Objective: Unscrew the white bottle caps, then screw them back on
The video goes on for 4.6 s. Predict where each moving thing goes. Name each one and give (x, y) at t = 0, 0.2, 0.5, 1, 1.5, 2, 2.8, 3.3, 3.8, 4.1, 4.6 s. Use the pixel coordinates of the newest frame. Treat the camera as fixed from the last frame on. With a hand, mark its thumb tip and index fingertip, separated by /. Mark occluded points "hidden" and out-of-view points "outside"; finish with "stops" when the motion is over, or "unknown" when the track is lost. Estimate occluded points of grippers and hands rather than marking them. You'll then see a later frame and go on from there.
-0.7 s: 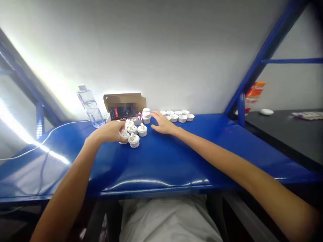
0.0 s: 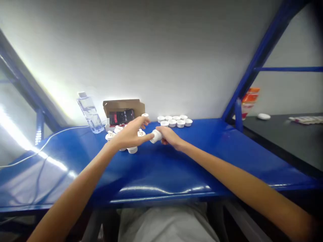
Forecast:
white plastic screw cap: (158, 134) (164, 131) (167, 122) (166, 129) stops
white plastic screw cap: (145, 116) (145, 116) (145, 116) (145, 116) (145, 116) (146, 121) (163, 138) (164, 129) (179, 130) (176, 128) hidden
white threaded socket body: (154, 138) (160, 133) (157, 121) (148, 117) (151, 141) (148, 144) (139, 143) (134, 142) stops
white threaded socket body: hidden (146, 121) (146, 121) (146, 121) (146, 121) (146, 126) (158, 137) (152, 131) (152, 126) (156, 130) (164, 134)
left hand: (152, 135)/(151, 125) (166, 136)/(163, 131) (153, 114)/(152, 121) (153, 122)/(147, 115) (154, 145)/(151, 139) (149, 150)/(149, 142) (164, 137)/(156, 134) (151, 121)/(147, 131) (155, 126)/(150, 124) (159, 133)/(152, 127) (160, 142)/(160, 136)
right hand: (156, 128)/(159, 134) (157, 126)/(161, 135) (160, 124)/(159, 123) (166, 133)/(169, 131) (160, 125)/(161, 121) (147, 126)/(146, 121) (160, 129)/(160, 136) (168, 128)/(161, 124) (179, 135)/(184, 130) (176, 131)/(182, 126) (162, 141)/(162, 132)

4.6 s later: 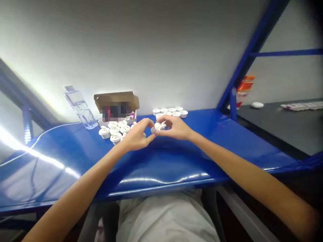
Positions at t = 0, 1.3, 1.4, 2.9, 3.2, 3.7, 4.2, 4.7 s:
white plastic screw cap: hidden (172, 120) (172, 120) (172, 120) (171, 121) (175, 130) (155, 130) (159, 133)
white threaded socket body: (157, 127) (139, 130) (139, 130) (139, 130) (139, 130) (137, 130) (154, 137) (152, 136)
left hand: (155, 136)/(155, 129) (164, 145)/(164, 144) (162, 144)/(162, 141) (162, 159)/(160, 135) (163, 159)/(160, 136) (140, 133)/(139, 125) (158, 145)/(157, 128) (157, 142)/(152, 127)
right hand: (156, 134)/(157, 125) (161, 133)/(156, 134) (162, 131)/(157, 133) (167, 154)/(158, 138) (170, 131)/(167, 121) (175, 136)/(170, 126) (156, 139)/(153, 128) (159, 139)/(158, 129)

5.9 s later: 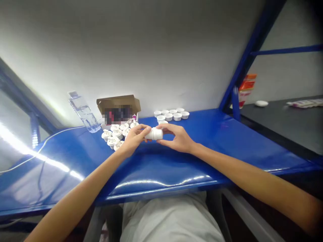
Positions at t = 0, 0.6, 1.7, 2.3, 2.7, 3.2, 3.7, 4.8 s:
white plastic screw cap: (163, 122) (163, 122) (163, 122) (163, 122) (163, 122) (163, 122) (163, 122) (160, 134)
white plastic screw cap: (158, 134) (160, 133) (160, 133) (159, 135) (159, 134) (156, 134) (142, 117) (140, 113)
white threaded socket body: (150, 134) (151, 134) (153, 134) (152, 138) (151, 135) (157, 141) (143, 122) (141, 118)
left hand: (152, 128)/(151, 131) (154, 131)/(152, 131) (153, 130)/(152, 135) (152, 130)/(156, 138) (156, 133)/(155, 134) (156, 138)/(154, 131) (157, 144)/(157, 145) (143, 130)/(143, 127)
right hand: (160, 142)/(156, 129) (159, 142)/(157, 130) (159, 130)/(157, 132) (158, 141)/(156, 131) (158, 137)/(158, 130) (157, 139)/(156, 134) (152, 121)/(143, 116) (166, 138)/(157, 129)

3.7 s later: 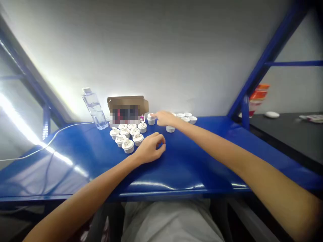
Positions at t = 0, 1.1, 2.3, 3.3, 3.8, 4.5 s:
white plastic screw cap: (171, 128) (169, 135) (175, 129) stops
white threaded socket body: (142, 127) (146, 127) (165, 129) (163, 125) stops
left hand: (165, 145)/(165, 146) (150, 130)/(150, 127) (172, 136)/(165, 126) (167, 123)/(164, 128) (170, 135)/(165, 126) (166, 125)/(165, 129)
right hand: (159, 123)/(151, 117) (173, 141)/(165, 131) (172, 137)/(171, 126) (170, 134)/(169, 121) (170, 132)/(169, 130) (171, 135)/(168, 123)

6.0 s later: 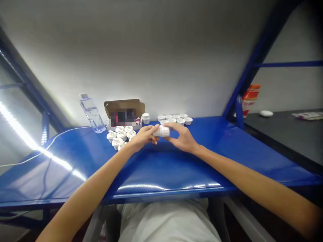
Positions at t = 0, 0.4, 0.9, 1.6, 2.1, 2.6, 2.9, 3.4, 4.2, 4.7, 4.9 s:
white plastic screw cap: (166, 132) (168, 132) (167, 130) (170, 133) (172, 132) (168, 131) (169, 131) (168, 139) (169, 142) (167, 143) (168, 146)
white threaded socket body: (158, 131) (160, 132) (159, 130) (162, 131) (164, 132) (161, 131) (163, 132) (161, 143) (164, 144) (163, 145) (165, 147)
left hand: (160, 127)/(161, 131) (165, 137)/(162, 128) (164, 134)/(161, 128) (167, 136)/(164, 126) (166, 138)/(165, 128) (164, 135)/(163, 130) (165, 136)/(166, 132) (169, 154)/(168, 148) (170, 152)/(166, 153) (169, 154)/(165, 154) (172, 161)/(166, 158)
right hand: (164, 138)/(163, 126) (164, 133)/(165, 132) (163, 138)/(162, 127) (169, 124)/(165, 136) (169, 124)/(167, 132) (167, 125)/(164, 132) (168, 124)/(166, 132) (164, 141)/(164, 137) (164, 141)/(169, 142) (163, 137)/(171, 144) (167, 140)/(171, 146)

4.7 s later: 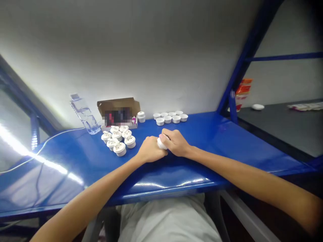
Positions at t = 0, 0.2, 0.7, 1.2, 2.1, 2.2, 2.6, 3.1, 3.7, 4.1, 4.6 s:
white plastic screw cap: (164, 141) (165, 144) (166, 143) (167, 146) (166, 144) (165, 144) (162, 138) (159, 131) (149, 122) (148, 114) (149, 114)
white threaded socket body: (159, 143) (161, 146) (162, 145) (163, 148) (162, 146) (161, 145) (159, 140) (157, 137) (149, 127) (149, 120) (150, 119)
left hand: (166, 152)/(162, 153) (169, 159)/(163, 157) (171, 160)/(164, 159) (168, 165)/(166, 160) (171, 159)/(163, 158) (167, 153)/(162, 152) (161, 144)/(156, 140) (159, 141)/(154, 137) (161, 143)/(158, 143) (163, 147)/(161, 149) (163, 147)/(160, 148)
right hand: (160, 136)/(167, 142) (163, 138)/(167, 144) (165, 139)/(167, 145) (166, 142)/(166, 148) (164, 141)/(165, 143) (163, 139)/(166, 142) (160, 134)/(164, 137) (159, 135)/(157, 129) (152, 126)/(149, 122) (153, 117)/(150, 114) (155, 115)/(152, 111)

